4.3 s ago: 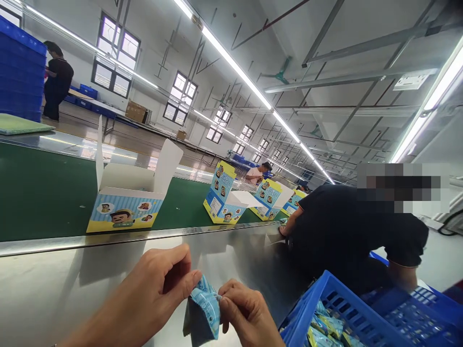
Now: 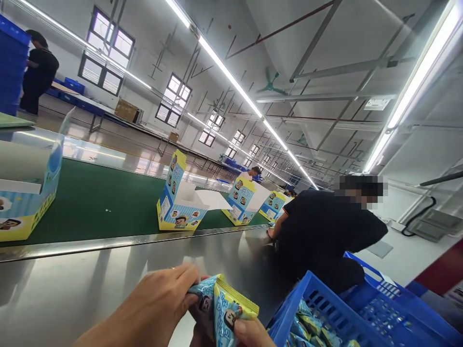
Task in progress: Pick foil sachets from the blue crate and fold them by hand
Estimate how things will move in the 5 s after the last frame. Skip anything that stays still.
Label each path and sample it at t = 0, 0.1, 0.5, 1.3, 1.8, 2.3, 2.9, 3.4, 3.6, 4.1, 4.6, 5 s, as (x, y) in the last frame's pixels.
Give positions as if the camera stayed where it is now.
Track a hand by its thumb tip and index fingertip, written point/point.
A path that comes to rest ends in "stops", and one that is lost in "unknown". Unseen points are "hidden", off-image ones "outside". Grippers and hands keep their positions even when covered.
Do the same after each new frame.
blue and yellow foil sachet: (203, 301) (201, 298) (197, 298) (217, 294) (223, 310) (227, 318) (242, 306) (236, 269) (237, 269) (245, 283) (254, 287) (257, 280)
blue and yellow foil sachet: hidden (231, 308) (228, 302) (207, 328) hidden hidden hidden (232, 324) (240, 312) (247, 307) (253, 302) (258, 298)
left hand: (196, 289)/(189, 306) (193, 276)/(182, 296) (201, 266)/(175, 293) (214, 269)/(195, 298) (221, 279)/(208, 298) (234, 287)/(218, 304) (241, 279)/(227, 294) (236, 248)/(225, 267) (235, 251)/(227, 268) (239, 260)/(232, 275) (259, 269)/(246, 278) (252, 259)/(247, 275)

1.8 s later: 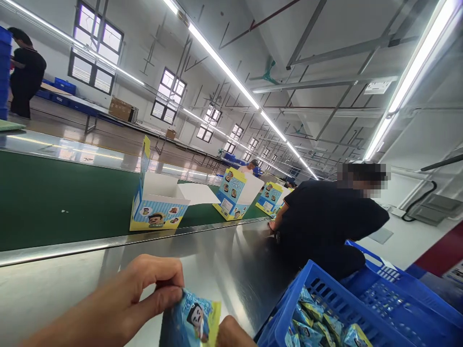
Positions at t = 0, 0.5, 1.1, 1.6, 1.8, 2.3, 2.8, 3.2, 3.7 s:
blue and yellow foil sachet: (192, 323) (197, 331) (217, 315) (216, 270) (217, 270) (226, 286) (236, 289) (242, 280) (250, 267)
blue and yellow foil sachet: hidden hidden hidden (211, 332) (219, 319) (228, 312) (236, 306) (242, 301) (260, 286)
left hand: (183, 289)/(172, 310) (201, 297)/(183, 318) (214, 285)/(199, 303) (213, 248)/(201, 269) (213, 251)/(204, 270) (220, 259)/(212, 277) (242, 269)/(228, 279) (236, 258)/(230, 276) (253, 262)/(241, 273)
right hand: outside outside outside/(245, 338) outside/(227, 344) (232, 319)/(233, 325) unknown

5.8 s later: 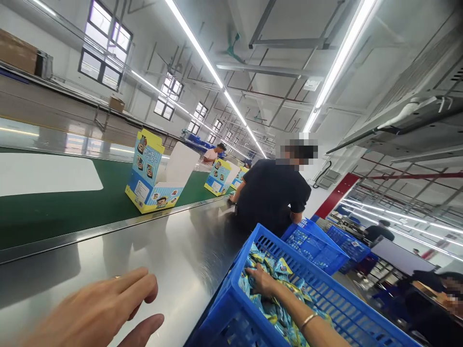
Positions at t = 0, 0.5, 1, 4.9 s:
blue and yellow foil sachet: hidden (271, 244) (195, 269) hidden
blue and yellow foil sachet: hidden (281, 245) (222, 263) hidden
right hand: (247, 286)/(246, 274) (272, 246)/(273, 244) (217, 285)/(205, 249) unknown

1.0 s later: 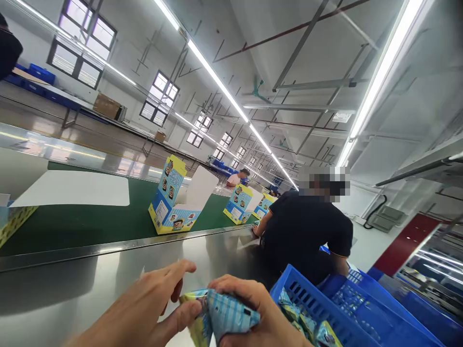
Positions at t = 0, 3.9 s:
left hand: (196, 298)/(192, 281) outside

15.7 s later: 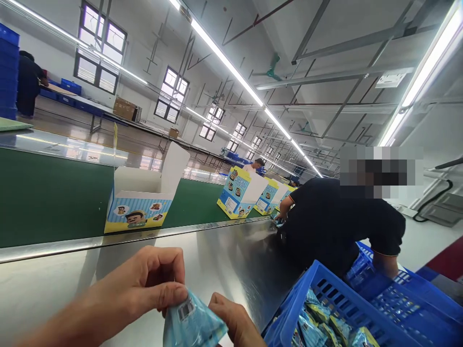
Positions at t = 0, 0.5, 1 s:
blue and yellow foil sachet: (192, 323) (203, 303) (210, 309)
left hand: (195, 288)/(171, 294) (202, 273)/(185, 287) (208, 281)/(196, 293)
right hand: outside/(211, 346) (213, 323)/(218, 327) (217, 321)/(220, 322)

